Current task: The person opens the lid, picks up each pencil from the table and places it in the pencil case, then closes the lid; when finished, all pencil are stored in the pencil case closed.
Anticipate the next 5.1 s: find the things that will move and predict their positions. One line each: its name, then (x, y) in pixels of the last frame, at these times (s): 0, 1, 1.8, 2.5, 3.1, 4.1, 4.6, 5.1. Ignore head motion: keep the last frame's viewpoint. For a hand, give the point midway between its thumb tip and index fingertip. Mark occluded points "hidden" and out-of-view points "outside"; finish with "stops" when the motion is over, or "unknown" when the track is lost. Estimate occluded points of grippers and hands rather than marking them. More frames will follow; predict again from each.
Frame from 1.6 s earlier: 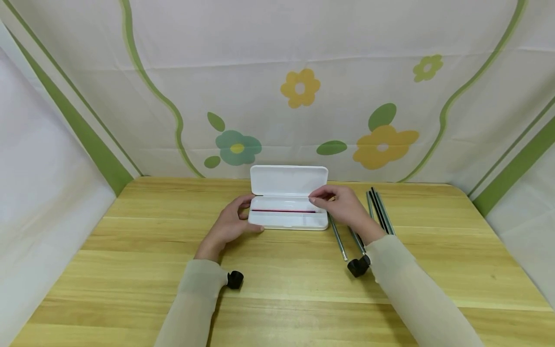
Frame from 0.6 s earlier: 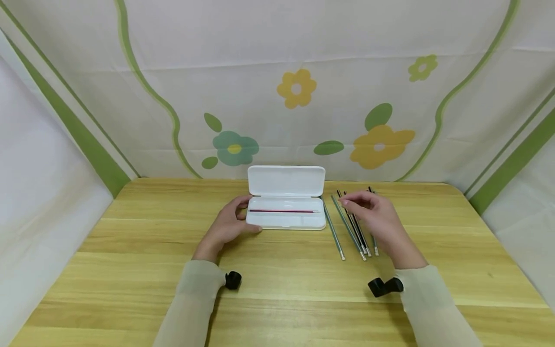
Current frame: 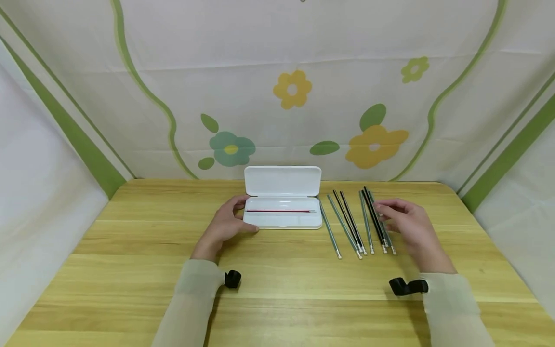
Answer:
teal pencil: (382, 221) (382, 221) (380, 222) (378, 222) (379, 222) (388, 219) (393, 213) (393, 199)
right hand: (376, 205) (384, 225) (387, 232) (386, 235) (387, 236) (395, 227) (403, 221) (409, 213)

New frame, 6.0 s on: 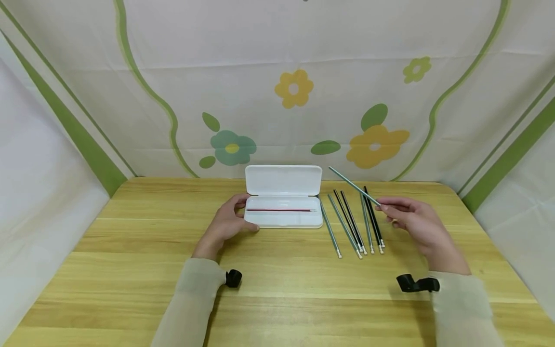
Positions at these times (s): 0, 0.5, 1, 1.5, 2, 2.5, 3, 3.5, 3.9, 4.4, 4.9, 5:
teal pencil: (358, 189) (329, 187) (302, 200) (296, 207) (294, 204) (290, 201) (283, 202) (278, 203) stops
right hand: (381, 204) (355, 200) (331, 205) (323, 208) (320, 204) (315, 200) (306, 202) (301, 204) (302, 205) stops

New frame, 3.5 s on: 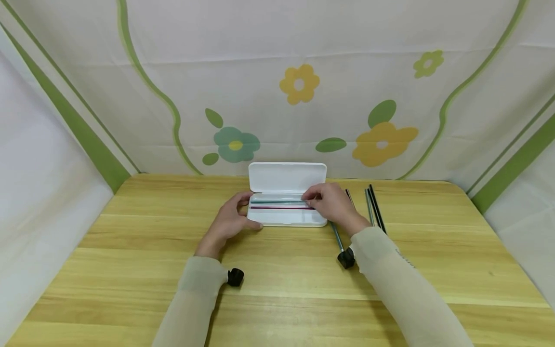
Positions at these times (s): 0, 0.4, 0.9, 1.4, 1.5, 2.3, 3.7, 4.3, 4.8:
right hand: (305, 202) (306, 204) (308, 204) (309, 206) (309, 205) (319, 199) (373, 215) (383, 223) (389, 231)

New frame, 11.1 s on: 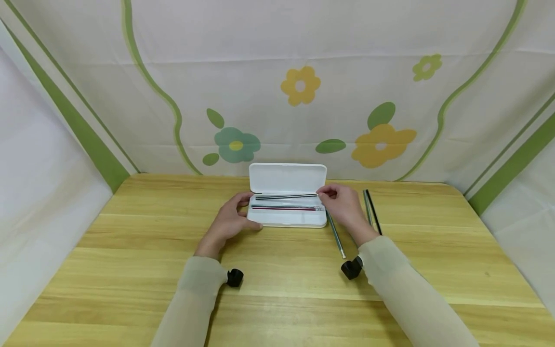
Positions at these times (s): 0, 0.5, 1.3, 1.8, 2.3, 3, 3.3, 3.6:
right hand: (320, 194) (314, 194) (311, 204) (311, 206) (313, 202) (325, 192) (333, 192) (345, 193)

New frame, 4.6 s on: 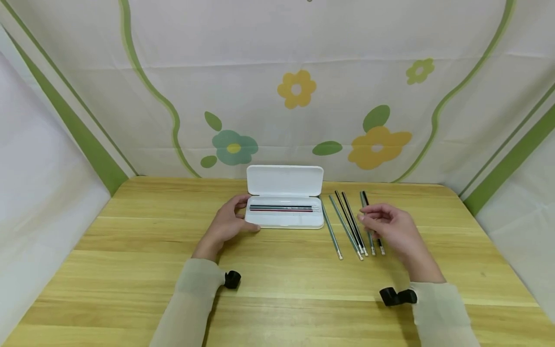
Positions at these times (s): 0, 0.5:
right hand: (362, 214) (358, 225)

